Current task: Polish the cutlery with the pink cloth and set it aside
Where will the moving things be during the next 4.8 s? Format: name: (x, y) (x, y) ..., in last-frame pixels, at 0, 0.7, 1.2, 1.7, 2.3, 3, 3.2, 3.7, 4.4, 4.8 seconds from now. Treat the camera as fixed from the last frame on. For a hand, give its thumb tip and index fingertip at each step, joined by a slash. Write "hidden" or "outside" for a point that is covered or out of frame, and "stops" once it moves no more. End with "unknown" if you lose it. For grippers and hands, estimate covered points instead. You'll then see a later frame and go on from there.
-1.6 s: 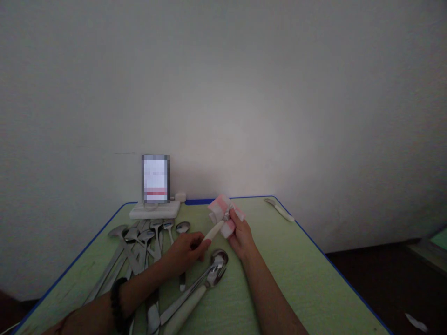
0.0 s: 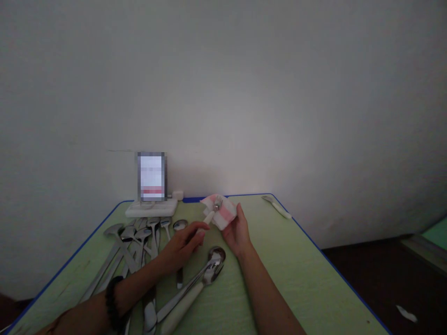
pink and white striped cloth: (220, 211) (208, 217) (215, 216) (219, 212) (217, 205) (218, 212) stops
white-handled fork: (210, 216) (205, 228) (209, 230) (205, 210) (211, 210) (256, 205) (251, 207) (259, 210) (270, 211) (268, 213)
left hand: (203, 232)/(209, 228) (203, 245)/(208, 252) (204, 247)/(208, 253) (197, 229)/(204, 231) (202, 233)/(210, 235) (202, 238)/(208, 241) (203, 239)/(208, 243) stops
right hand: (238, 202)/(224, 199) (213, 215)/(211, 215) (224, 208)/(220, 208) (226, 207)/(222, 206) (210, 214)/(211, 224) (254, 205)/(249, 207) (240, 210)/(245, 206) (260, 214)/(255, 212) (282, 209)/(280, 201) (284, 209)/(282, 207)

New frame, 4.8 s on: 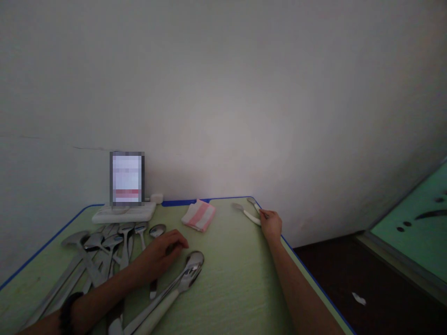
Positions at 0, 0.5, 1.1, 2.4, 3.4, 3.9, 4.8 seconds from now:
pink and white striped cloth: (199, 216) (199, 216) (199, 216) (199, 216) (206, 211) (210, 214) (199, 220)
white-handled fork: (169, 299) (169, 299) (169, 299) (169, 299) (153, 280) (168, 231) (175, 240)
left hand: (181, 246)/(186, 250) (182, 245)/(186, 249) (181, 246)/(186, 250) (181, 244)/(187, 245) (170, 257)/(168, 257) (173, 215)/(177, 222) (184, 234)/(180, 235)
right hand: (262, 212)/(260, 210) (255, 211)/(254, 209) (252, 214)/(249, 210) (242, 220)/(237, 211) (212, 219)/(209, 215) (205, 220)/(204, 215) (192, 225)/(191, 216)

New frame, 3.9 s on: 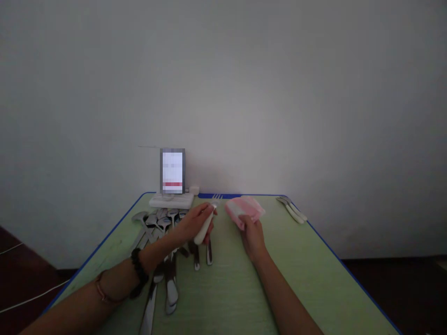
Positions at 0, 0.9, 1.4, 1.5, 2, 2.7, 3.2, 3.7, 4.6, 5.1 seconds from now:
pink and white striped cloth: (244, 209) (235, 213) (242, 211) (243, 211) (232, 210) (234, 207) (231, 209) (235, 209) (233, 211) (232, 212)
white-handled fork: (208, 220) (214, 229) (222, 228) (223, 227) (219, 218) (222, 217) (224, 226) stops
left hand: (213, 206)/(215, 213) (222, 224)/(218, 225) (222, 223)/(226, 236) (222, 223)/(224, 236) (223, 225)/(221, 232) (222, 223)/(224, 230) (225, 233)/(226, 240) stops
right hand: (240, 214)/(239, 210) (230, 217)/(227, 209) (236, 215)/(234, 206) (240, 211)/(239, 203) (245, 209)/(237, 203) (246, 208)/(240, 203) (235, 213)/(234, 211) (237, 217)/(239, 216) (236, 210)/(235, 215) (235, 213)/(234, 215)

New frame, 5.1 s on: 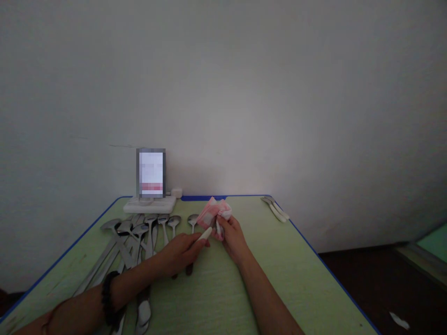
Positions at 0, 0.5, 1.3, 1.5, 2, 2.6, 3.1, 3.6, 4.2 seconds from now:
left hand: (206, 239)/(208, 247) (204, 234)/(207, 244) (206, 237)/(208, 243) (206, 235)/(209, 244) (207, 238)/(208, 244) (207, 239)/(208, 247) (207, 239)/(209, 245) (207, 246)/(211, 241) (204, 246)/(208, 229)
right hand: (217, 215)/(217, 217) (225, 210)/(218, 208) (223, 212)/(219, 211) (220, 214)/(217, 212) (218, 216)/(216, 213) (218, 216)/(216, 214) (218, 216)/(216, 215) (218, 215)/(216, 212) (224, 209)/(220, 210)

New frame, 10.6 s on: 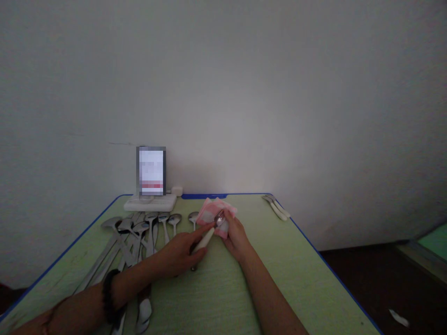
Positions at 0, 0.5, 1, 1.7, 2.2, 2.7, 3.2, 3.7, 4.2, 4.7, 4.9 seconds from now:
white-handled fork: (210, 233) (208, 227) (210, 230) (215, 236) (216, 233) (216, 233) (216, 231) (214, 215) (220, 245) stops
left hand: (204, 249)/(213, 224) (204, 243)/(207, 213) (202, 247)/(214, 226) (208, 260)/(217, 231) (209, 258)/(217, 230) (209, 258)/(217, 231) (209, 256)/(217, 230) (203, 230)/(208, 215) (207, 242)/(215, 231) stops
right hand: (224, 207)/(218, 209) (234, 204)/(225, 198) (233, 206)/(227, 202) (222, 210)/(221, 207) (225, 208)/(222, 206) (229, 206)/(221, 205) (228, 206)/(220, 205) (235, 204)/(223, 200) (215, 216)/(214, 214) stops

